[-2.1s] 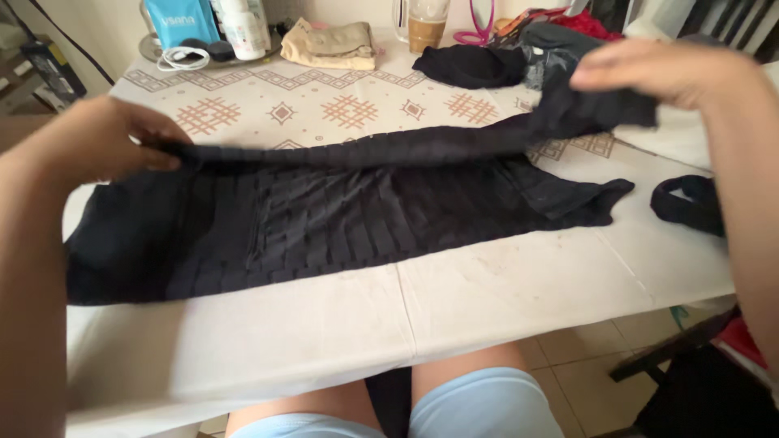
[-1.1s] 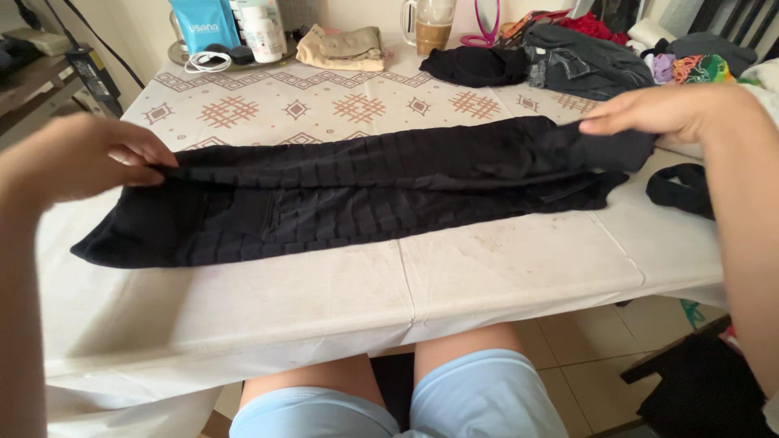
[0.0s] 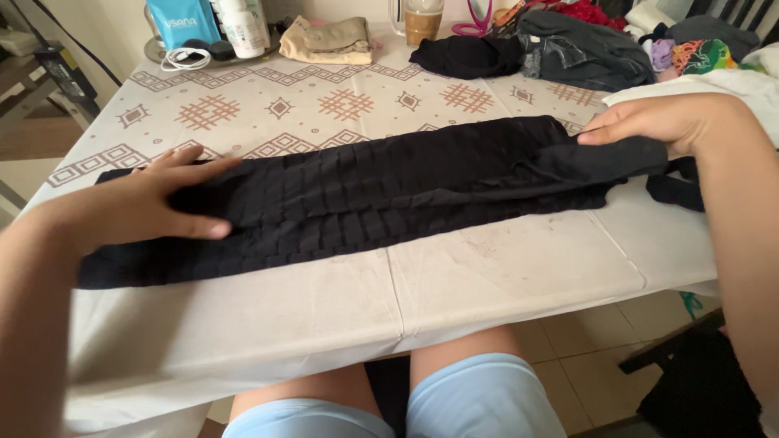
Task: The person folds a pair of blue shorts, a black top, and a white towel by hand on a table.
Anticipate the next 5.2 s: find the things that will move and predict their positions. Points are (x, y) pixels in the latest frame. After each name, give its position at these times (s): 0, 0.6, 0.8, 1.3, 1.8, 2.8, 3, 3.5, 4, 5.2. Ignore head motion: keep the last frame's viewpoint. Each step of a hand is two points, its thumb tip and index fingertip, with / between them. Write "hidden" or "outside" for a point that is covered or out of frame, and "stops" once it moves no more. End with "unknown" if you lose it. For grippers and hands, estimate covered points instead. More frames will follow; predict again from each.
black top: (359, 198) (357, 192) (361, 206) (351, 201) (367, 198) (374, 195) (373, 200) (372, 179) (354, 183) (343, 188)
left hand: (225, 229)/(234, 168) (220, 190)/(221, 158) (461, 172)/(460, 135) (556, 138)/(545, 138) (399, 69)/(380, 43) (412, 119)/(378, 112) (400, 133)/(397, 123) (304, 94)/(299, 61) (321, 149)/(327, 133) (300, 140)/(298, 122)
right hand: (584, 140)/(581, 154) (597, 126)/(589, 128) (587, 99)/(569, 103) (599, 137)/(567, 108) (563, 138)/(551, 126) (587, 135)/(571, 103) (585, 146)/(568, 110) (570, 85)/(562, 69) (559, 103)/(548, 90) (558, 57)/(552, 47)

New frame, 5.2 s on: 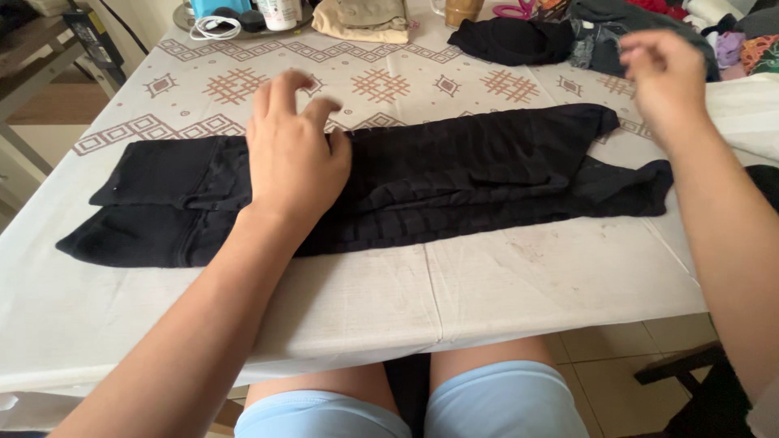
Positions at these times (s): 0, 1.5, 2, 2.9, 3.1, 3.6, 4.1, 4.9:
black top: (377, 186) (390, 186) (376, 187) (335, 201) (378, 203) (501, 144) (552, 167) (507, 180)
left hand: (338, 134)/(337, 113) (378, 160)/(376, 130) (279, 120)/(257, 98) (191, 156)/(111, 139) (291, 83)/(223, 50) (491, 63)/(502, 24) (530, 175)/(524, 155) (440, 129)/(402, 116)
right hand: (618, 56)/(612, 45) (502, 146)/(486, 116) (511, 129)/(498, 106) (338, 187)/(327, 147) (373, 88)/(335, 78) (579, 112)/(544, 84) (655, 141)/(642, 79) (516, 157)/(508, 130)

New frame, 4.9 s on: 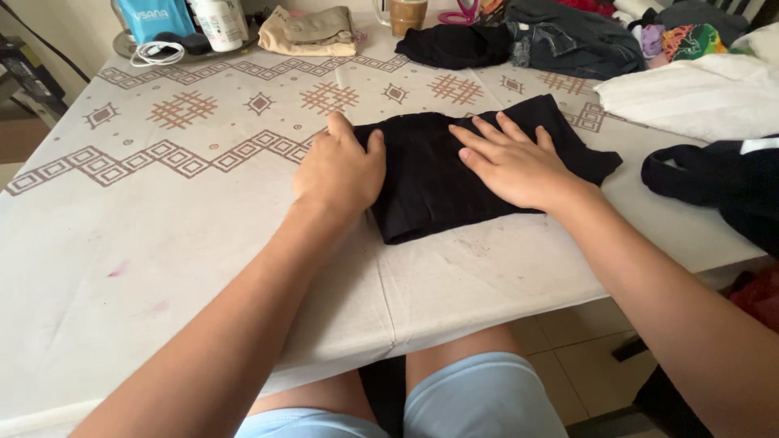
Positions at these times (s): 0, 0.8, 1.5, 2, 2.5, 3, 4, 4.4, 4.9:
black top: (456, 176) (467, 171) (411, 147) (469, 145) (462, 139) (449, 159) (452, 162) (448, 156) (374, 94)
left hand: (382, 134)/(345, 123) (405, 148)/(381, 116) (342, 68)/(335, 36) (455, 153)/(472, 115) (466, 185)/(480, 148) (466, 170)/(463, 165) (405, 115)/(392, 153) (447, 119)/(433, 141) (367, 30)/(396, 52)
right hand: (462, 153)/(454, 127) (498, 148)/(484, 128) (414, 108)/(379, 115) (521, 70)/(476, 88) (491, 105)/(489, 75) (449, 113)/(436, 98) (441, 121)/(446, 97) (453, 122)/(450, 94) (408, 24)/(362, 16)

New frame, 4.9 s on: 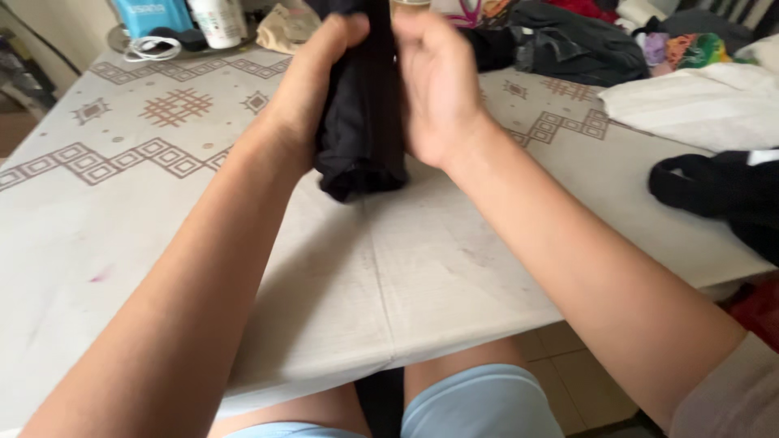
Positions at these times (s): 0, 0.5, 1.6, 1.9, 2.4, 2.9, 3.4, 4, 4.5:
black top: (363, 97) (330, 139) (367, 70) (355, 75) (331, 140) (328, 141) (320, 137) stops
left hand: (356, 31)/(386, 55) (360, 93)/(317, 65) (260, 28)/(252, 55) (293, 35)/(335, 59) (279, 101)/(268, 123) (251, 98)/(230, 132) (245, 114)/(235, 122) (241, 92)/(227, 142) (246, 106)/(229, 116)
right hand: (399, 26)/(352, 16) (394, 71)/(345, 86) (386, 92)/(355, 85) (375, 91)/(339, 82) (380, 84)/(366, 94) (394, 91)/(387, 112) (373, 101)/(371, 97) (386, 94)/(396, 124) (380, 101)/(388, 128)

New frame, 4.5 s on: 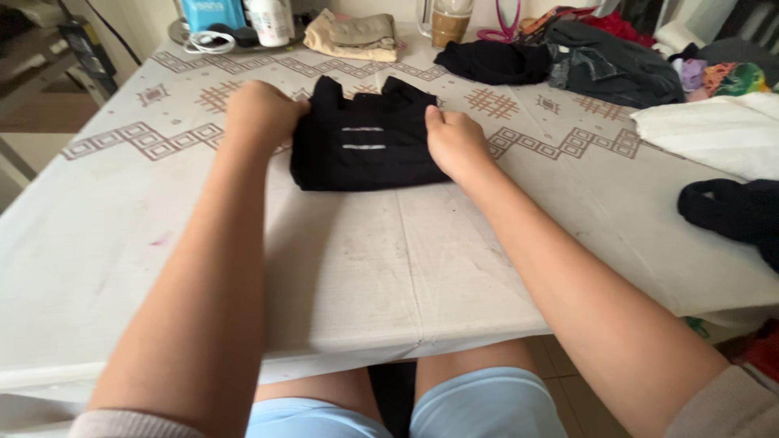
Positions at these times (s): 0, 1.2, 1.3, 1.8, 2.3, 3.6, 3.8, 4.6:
black top: (368, 136) (365, 139) (365, 139) (359, 146) (367, 143) (302, 119) (261, 107) (184, 95)
left hand: (307, 103)/(290, 111) (305, 81)/(302, 112) (301, 80)/(298, 109) (281, 95)/(285, 132) (342, 92)/(307, 98) (262, 73)/(256, 94) (227, 60)/(225, 84) (144, 71)/(139, 89)
right hand: (430, 106)/(434, 132) (425, 98)/(433, 92) (426, 98)/(433, 90) (428, 118)/(426, 128) (416, 111)/(419, 132) (354, 106)/(374, 96) (316, 102)/(339, 90) (240, 87)/(265, 76)

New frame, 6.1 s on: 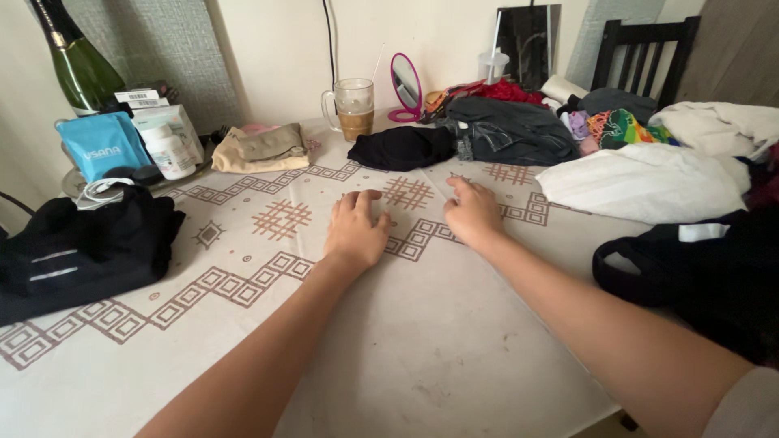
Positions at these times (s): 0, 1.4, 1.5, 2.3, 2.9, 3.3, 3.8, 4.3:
white towel: (645, 183) (645, 183) (645, 183) (645, 183) (645, 183) (645, 183) (666, 178) (640, 160)
right hand: (453, 200)/(451, 180) (494, 157)/(525, 124) (494, 162)/(529, 123) (509, 170)/(512, 147) (559, 153)/(572, 125) (558, 168)/(581, 141) (555, 195)/(568, 175) (565, 122)/(580, 111)

